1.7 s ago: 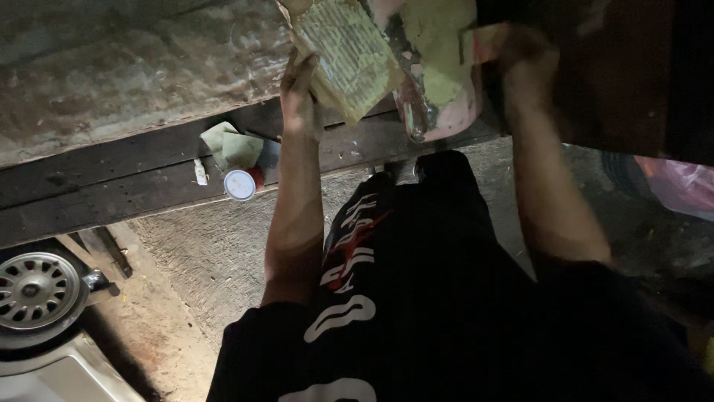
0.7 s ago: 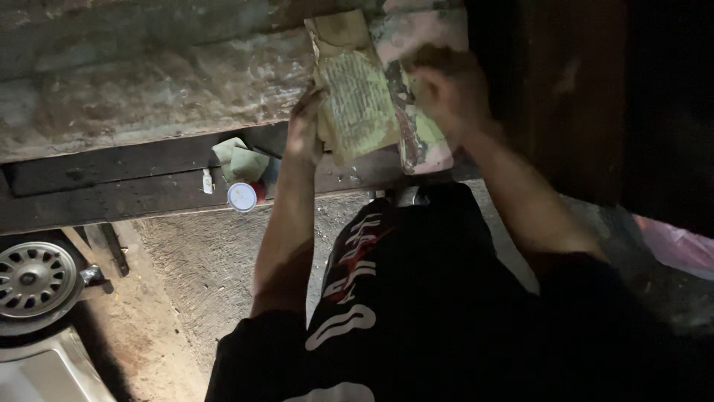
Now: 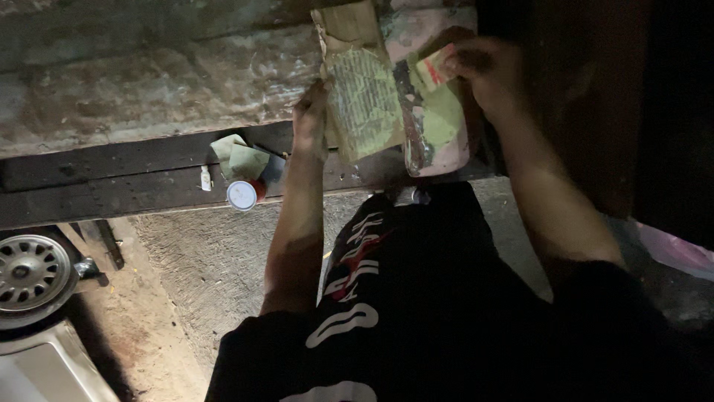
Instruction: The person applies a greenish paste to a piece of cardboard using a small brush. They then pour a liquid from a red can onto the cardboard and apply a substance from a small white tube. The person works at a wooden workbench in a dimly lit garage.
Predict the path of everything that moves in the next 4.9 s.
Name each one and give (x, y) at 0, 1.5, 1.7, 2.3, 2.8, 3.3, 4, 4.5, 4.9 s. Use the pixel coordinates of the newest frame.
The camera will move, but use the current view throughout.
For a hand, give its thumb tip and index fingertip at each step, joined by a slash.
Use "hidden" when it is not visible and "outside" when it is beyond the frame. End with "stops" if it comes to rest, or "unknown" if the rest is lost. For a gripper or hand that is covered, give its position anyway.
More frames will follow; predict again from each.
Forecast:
small beige spreader with red marking: (436, 67) (448, 64) (449, 54) hidden hidden (445, 56) (444, 62) (447, 59) (451, 55)
right hand: (450, 65)/(452, 53) (453, 56)/(465, 50) (459, 53)/(473, 42) (437, 72)/(436, 67) (433, 94)/(438, 89) (452, 62)/(463, 43) (449, 65)/(458, 51) (457, 68)/(466, 51) (457, 58)/(470, 47)

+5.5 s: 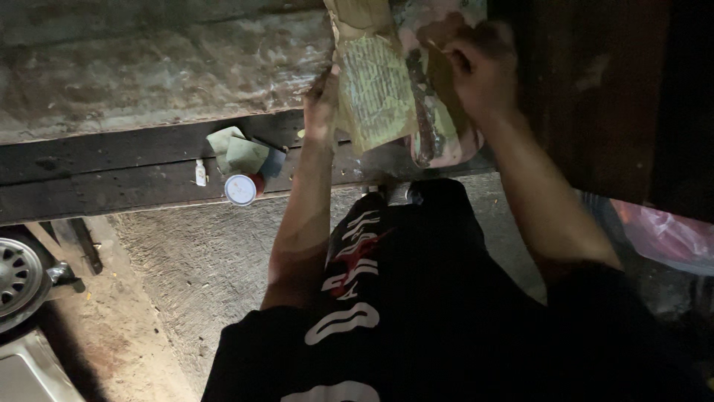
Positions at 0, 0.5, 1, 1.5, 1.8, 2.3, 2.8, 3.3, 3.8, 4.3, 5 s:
paste-smeared cardboard piece: (371, 74) (372, 78) (335, 71) (342, 63) (344, 62) (341, 59) (341, 62) (344, 59) (347, 73) (388, 109) (375, 139)
small beige spreader with red marking: (443, 47) hidden hidden hidden hidden (435, 70) (424, 66) (428, 66) (457, 65) (440, 101) (420, 131)
left hand: (334, 71)/(339, 68) (335, 73)/(339, 67) (305, 70)/(304, 59) (310, 63)/(309, 59) (308, 64)/(309, 56) (308, 63)/(309, 56) (306, 63)/(306, 56) (311, 60)/(311, 62) (317, 84)/(320, 66) (347, 121)/(345, 92) (331, 155)/(354, 131)
right hand: (450, 63)/(446, 53) (439, 57)/(424, 53) (424, 96)/(414, 92) (421, 67)/(407, 63) (438, 81)/(421, 76) (443, 79)/(441, 66) (431, 56)/(437, 47) (441, 65)/(447, 51) (469, 64)/(480, 50) (452, 98)/(451, 67) (431, 120)/(424, 104)

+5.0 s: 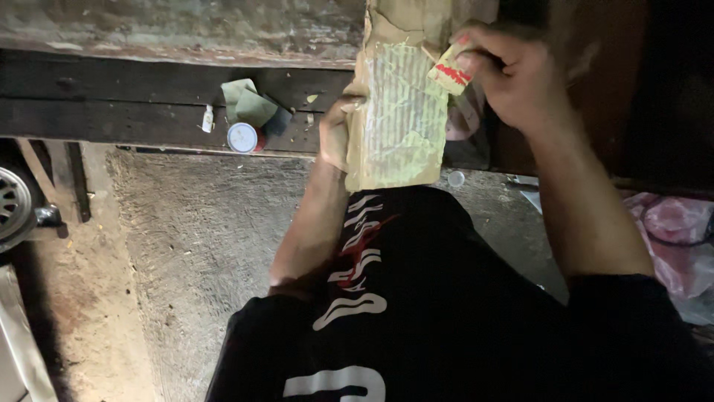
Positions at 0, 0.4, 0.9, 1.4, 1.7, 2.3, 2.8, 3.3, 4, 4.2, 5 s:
paste-smeared cardboard piece: (399, 95) (396, 96) (398, 80) (404, 76) (402, 64) (406, 58) (407, 54) (406, 50) (362, 64) (360, 62) (355, 69)
small beige spreader with red marking: (452, 71) (443, 78) (456, 62) (465, 68) (459, 78) (453, 82) (469, 55) (463, 62) (499, 67) (484, 77) hidden
left hand: (355, 102)/(380, 85) (351, 104)/(376, 85) (351, 85)/(367, 71) (359, 83)/(376, 48) (356, 75)/(367, 41) (359, 71)/(377, 45) (361, 75)/(367, 32) (363, 76)/(364, 33) (332, 79)/(343, 56) (328, 78)/(335, 56) (323, 82)/(328, 60)
right hand: (464, 61)/(461, 43) (456, 62)/(447, 50) (467, 51)/(458, 31) (472, 53)/(469, 33) (472, 64)/(468, 45) (465, 66)/(465, 50) (490, 45)/(495, 23) (478, 52)/(479, 31) (510, 70)/(513, 59) (487, 92)/(484, 75) (470, 100)/(463, 95)

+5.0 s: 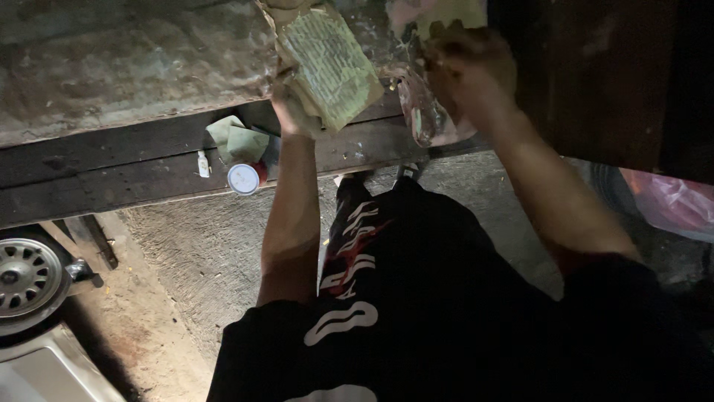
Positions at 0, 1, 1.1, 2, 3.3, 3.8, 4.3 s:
paste-smeared cardboard piece: (321, 56) (320, 54) (321, 52) (307, 145) (232, 82) (215, 54) (176, 61)
small beige spreader with red marking: hidden hidden hidden (365, 112) (261, 44) (256, 35) (214, 37)
red metal can: (251, 176) (251, 176) (251, 176) (251, 176) (251, 176) (251, 176) (222, 47)
left hand: (290, 78)/(291, 52) (286, 78)/(288, 49) (282, 76)/(286, 48) (277, 155)/(286, 135) (221, 95)/(222, 92) (211, 80)/(199, 66) (303, 110)/(278, 70)
right hand: (448, 66)/(439, 62) (443, 75)/(435, 67) (439, 84)/(434, 78) (395, 107)/(398, 87) (286, 47)/(284, 39) (284, 33)/(283, 25) (296, 95)/(289, 44)

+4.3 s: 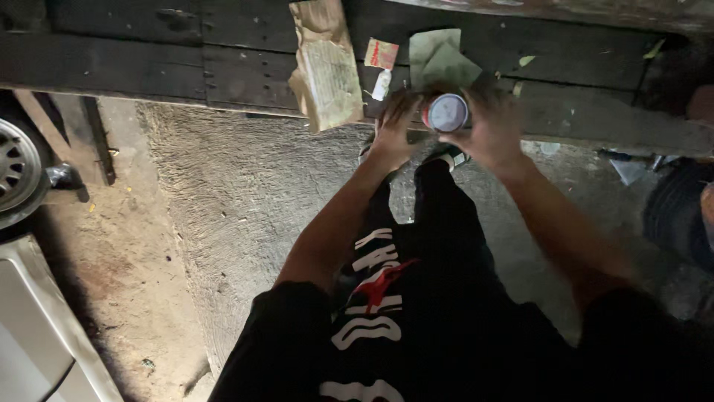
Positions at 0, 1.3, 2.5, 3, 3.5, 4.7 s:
paste-smeared cardboard piece: (327, 65) (327, 65) (327, 65) (327, 65) (327, 65) (350, 65)
red metal can: (443, 113) (432, 117) (440, 111) (440, 111) (437, 113) (421, 109)
round can lid: (447, 112) (444, 96) (500, 98) (510, 107) stops
left hand: (426, 145)/(418, 97) (439, 141)/(422, 96) (403, 115)/(419, 100) (405, 109)/(399, 102) (389, 107)/(400, 96) (324, 92)/(321, 87)
right hand: (442, 140)/(461, 89) (441, 133)/(457, 82) (509, 100)/(519, 83) (450, 143)/(469, 115) (421, 133)/(454, 102) (413, 131)/(436, 91)

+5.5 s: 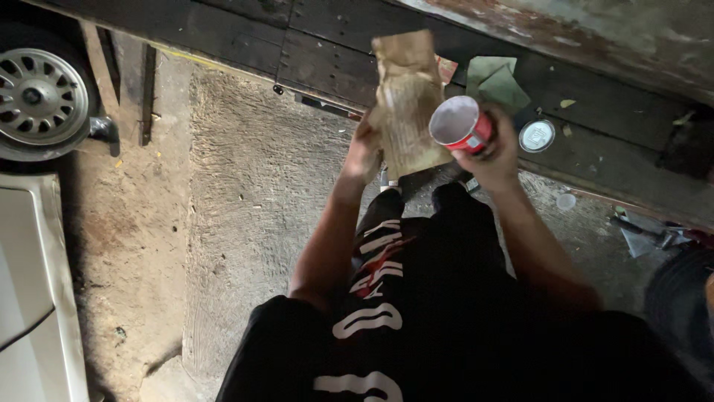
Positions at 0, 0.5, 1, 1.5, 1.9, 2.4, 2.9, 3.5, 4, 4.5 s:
paste-smeared cardboard piece: (411, 105) (477, 103) (548, 113) (580, 106) (583, 105) (585, 105) (582, 106) (569, 125) stops
red metal can: (463, 125) (526, 131) (622, 130) (670, 141) (695, 131) (692, 125) (696, 144) (684, 150) (645, 145) (652, 140)
left hand: (382, 140)/(390, 105) (428, 136)/(450, 97) (498, 148)/(533, 109) (523, 141)/(548, 111) (527, 138)/(548, 116) (537, 144)/(563, 96) (518, 134)/(550, 96) (500, 150)/(546, 113) (499, 150)/(546, 108) (504, 154)/(551, 113)
right hand: (453, 150)/(480, 107) (512, 162)/(552, 103) (601, 169)/(642, 100) (653, 184)/(708, 90) outside outside (710, 166)/outside (694, 168)/outside (682, 169)/outside (683, 164)/outside

